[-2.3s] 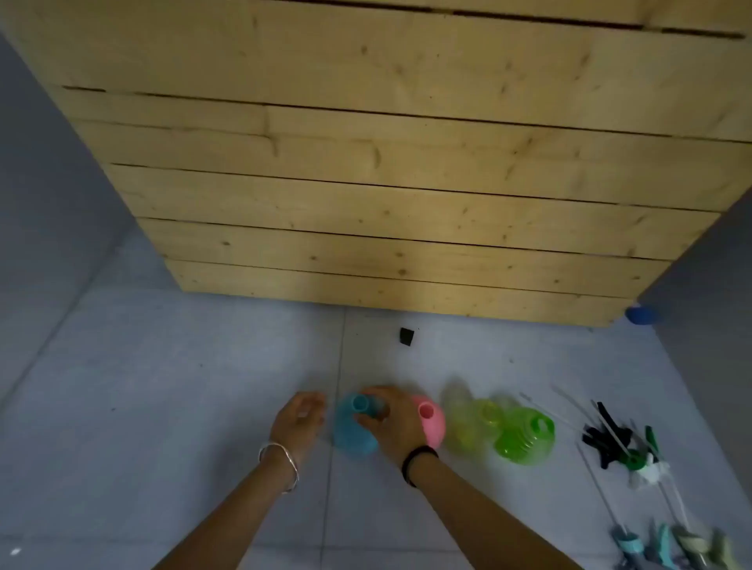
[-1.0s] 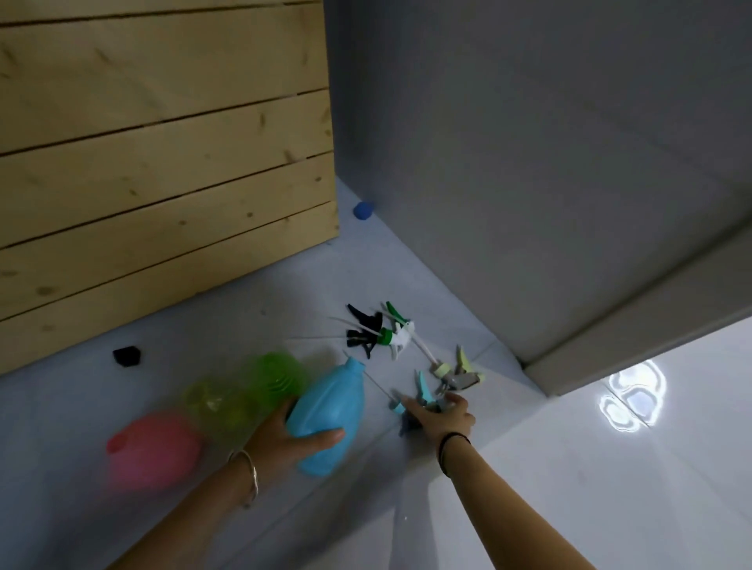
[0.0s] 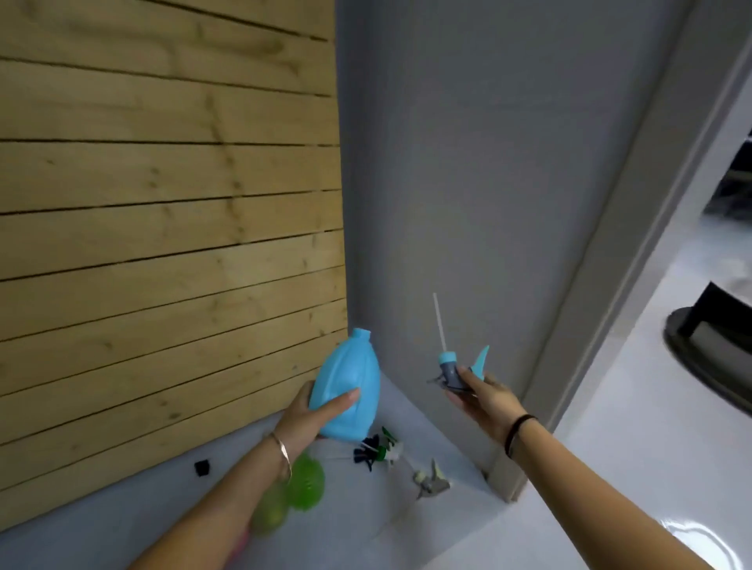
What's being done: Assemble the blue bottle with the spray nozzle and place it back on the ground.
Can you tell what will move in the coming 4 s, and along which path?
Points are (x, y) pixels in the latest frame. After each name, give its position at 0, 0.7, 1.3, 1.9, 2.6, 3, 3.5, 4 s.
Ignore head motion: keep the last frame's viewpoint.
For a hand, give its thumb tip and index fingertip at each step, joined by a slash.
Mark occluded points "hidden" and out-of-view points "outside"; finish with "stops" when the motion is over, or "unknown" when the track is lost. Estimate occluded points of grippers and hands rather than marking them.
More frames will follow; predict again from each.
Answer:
blue plastic bottle: (348, 388) (223, 448) (230, 492) (239, 497) (257, 478) (265, 452) (261, 463) (249, 466)
blue and gray spray nozzle: (456, 373) (414, 368) (394, 373) (322, 395) (334, 390) (348, 377) (340, 376) (336, 374)
left hand: (358, 397)/(349, 381) (221, 467)/(227, 437) (225, 515)/(220, 455) (231, 507)/(233, 446) (220, 450)/(257, 472) (232, 450)/(241, 432) (207, 436)/(252, 445) (212, 428)/(256, 436)
right hand: (459, 368)/(456, 370) (410, 366)/(400, 364) (389, 364)/(381, 360) (294, 431)/(304, 405) (305, 414)/(315, 393) (317, 399)/(322, 389) (312, 404)/(315, 388) (308, 404)/(310, 386)

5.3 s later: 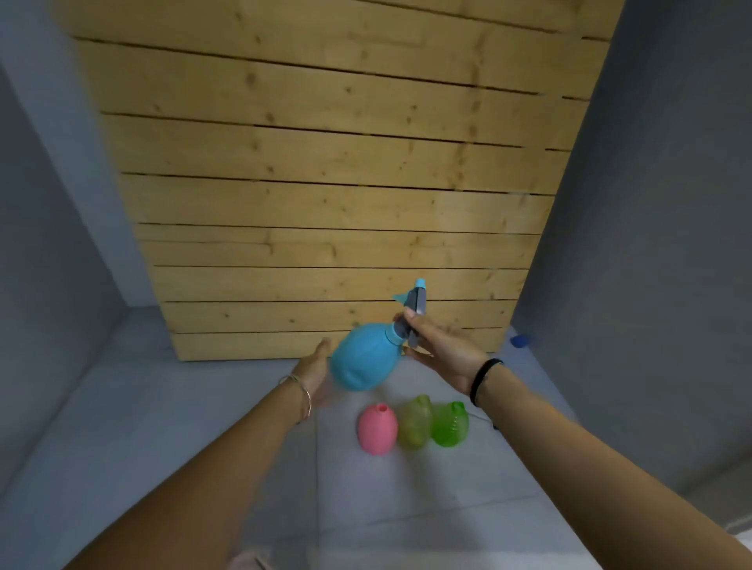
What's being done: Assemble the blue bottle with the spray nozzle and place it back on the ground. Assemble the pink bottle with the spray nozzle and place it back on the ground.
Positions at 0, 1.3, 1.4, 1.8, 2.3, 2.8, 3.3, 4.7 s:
blue plastic bottle: (367, 356) (343, 443) stops
blue and gray spray nozzle: (411, 308) (343, 397) (344, 396) (338, 390) (340, 391) stops
pink plastic bottle: (377, 429) (377, 429) (377, 429) (377, 429) (385, 417) (429, 370) (470, 371) (456, 358)
black spray nozzle: (495, 424) (495, 424) (495, 424) (495, 424) (495, 424) (495, 424) (495, 424) (504, 406)
left hand: (328, 337)/(344, 361) (343, 406)/(334, 406) (344, 405)/(339, 406) (338, 401)/(338, 407) (342, 398)/(329, 400) (447, 380)/(424, 342) (493, 388)/(474, 354) (477, 376)/(462, 342)
right hand: (404, 312)/(390, 321) (379, 408)/(379, 397) (379, 411)/(380, 400) (375, 416)/(377, 407) (384, 401)/(385, 394) (447, 340)/(450, 339) (542, 401)/(535, 411) (491, 400)/(528, 422)

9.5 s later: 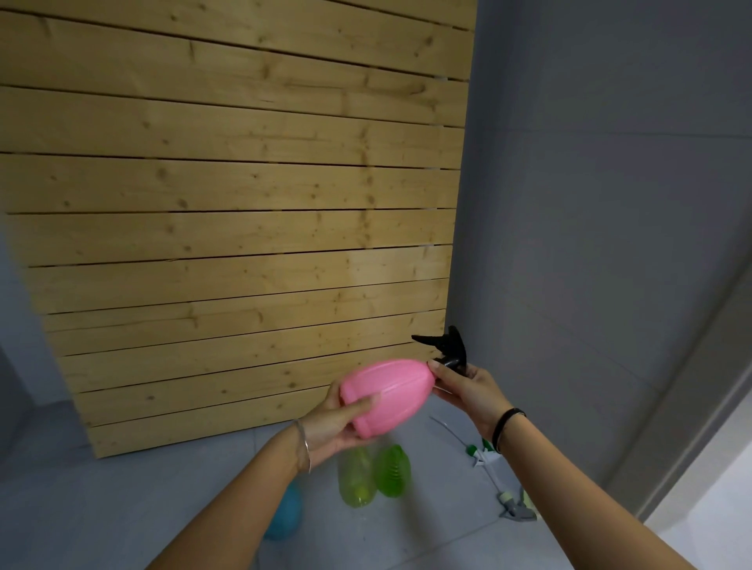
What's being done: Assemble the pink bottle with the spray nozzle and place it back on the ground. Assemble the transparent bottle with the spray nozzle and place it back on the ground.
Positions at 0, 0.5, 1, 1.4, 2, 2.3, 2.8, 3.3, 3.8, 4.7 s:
pink plastic bottle: (387, 396) (384, 385) (364, 385) (348, 421) (324, 487) (322, 496) stops
black spray nozzle: (448, 349) (447, 339) (422, 337) (375, 362) (326, 444) (322, 458) stops
transparent yellowish bottle: (357, 477) (357, 477) (357, 477) (357, 477) (357, 477) (357, 477) (357, 477) (357, 477) (358, 468) (460, 455)
left hand: (379, 397)/(365, 376) (371, 374)/(359, 367) (342, 368)/(343, 364) (290, 386)/(298, 400) (275, 460)/(269, 479) (279, 472)/(273, 487) (281, 471)/(278, 482) (285, 462)/(279, 474) (282, 439)/(261, 462) (475, 476)/(451, 440)
right hand: (428, 364)/(425, 363) (426, 355)/(423, 354) (412, 337)/(399, 345) (371, 353)/(359, 369) (323, 437)/(321, 457) (317, 451)/(317, 472) (318, 456)/(314, 473) (345, 437)/(349, 429) (362, 450)/(365, 442) (496, 417)/(490, 420)

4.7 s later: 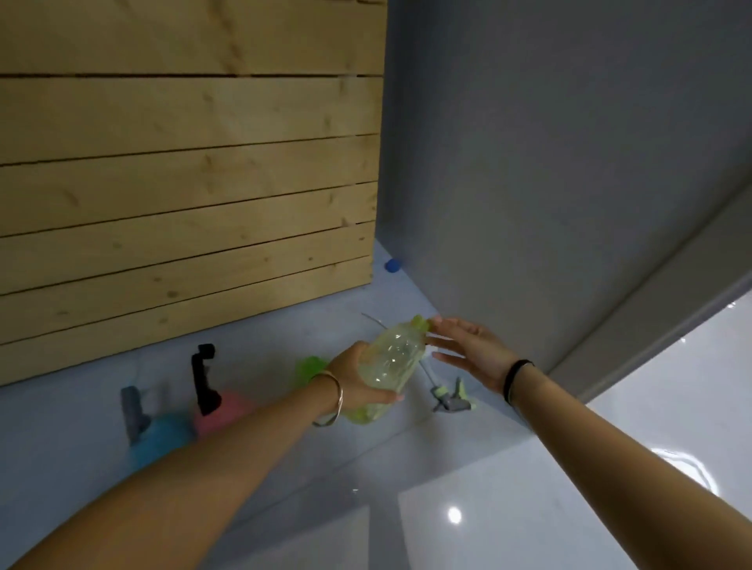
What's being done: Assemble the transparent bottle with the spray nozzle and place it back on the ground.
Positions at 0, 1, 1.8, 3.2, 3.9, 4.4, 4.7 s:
transparent yellowish bottle: (387, 368) (388, 389) (334, 304) (137, 370) (144, 369) (151, 363) (170, 368)
pale green and gray spray nozzle: (452, 398) (455, 399) (467, 270) (406, 270) (424, 259) (430, 262) (412, 265)
left hand: (401, 397)/(375, 351) (403, 407)/(378, 387) (358, 329)/(310, 289) (163, 418)/(132, 344) (169, 412)/(132, 337) (178, 408)/(140, 332) (183, 421)/(158, 335)
right hand: (431, 323)/(424, 326) (438, 402)/(459, 412) (458, 268)/(463, 272) (415, 252)/(403, 257) (436, 238)/(423, 240) (440, 243)/(429, 245) (418, 241)/(404, 246)

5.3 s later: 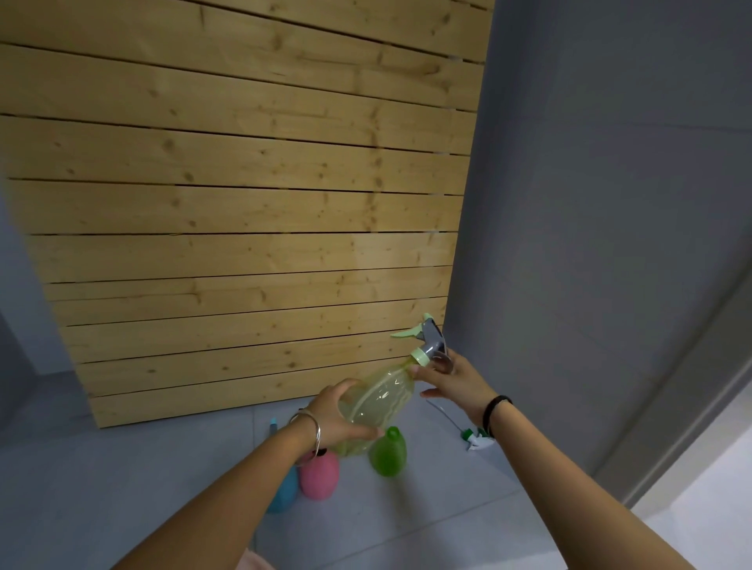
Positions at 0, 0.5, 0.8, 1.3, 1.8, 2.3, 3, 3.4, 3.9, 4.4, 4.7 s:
transparent yellowish bottle: (376, 403) (382, 404) (404, 395) (412, 381) (401, 364) (398, 346) (403, 351) (407, 356) (407, 366) (404, 359) (403, 367)
pale green and gray spray nozzle: (428, 340) (431, 329) (429, 307) (426, 282) (444, 274) (453, 274) (461, 287) (466, 290) (453, 288) (443, 272) (435, 279)
left hand: (384, 434)/(366, 382) (395, 425)/(380, 382) (425, 395)/(416, 379) (412, 343)/(428, 352) (393, 320)/(409, 335) (353, 325)/(385, 341) (370, 336)/(388, 355) (399, 359)/(384, 347) (403, 361)/(402, 366) (396, 349)/(411, 367) (406, 352)/(421, 365)
right hand: (407, 364)/(410, 352) (416, 349)/(407, 347) (419, 321)/(409, 327) (416, 295)/(409, 306) (427, 283)/(424, 288) (433, 288)/(428, 287) (445, 301)/(434, 306) (449, 302)/(437, 306) (436, 304)/(428, 311) (437, 291)/(416, 291) (424, 294)/(412, 293)

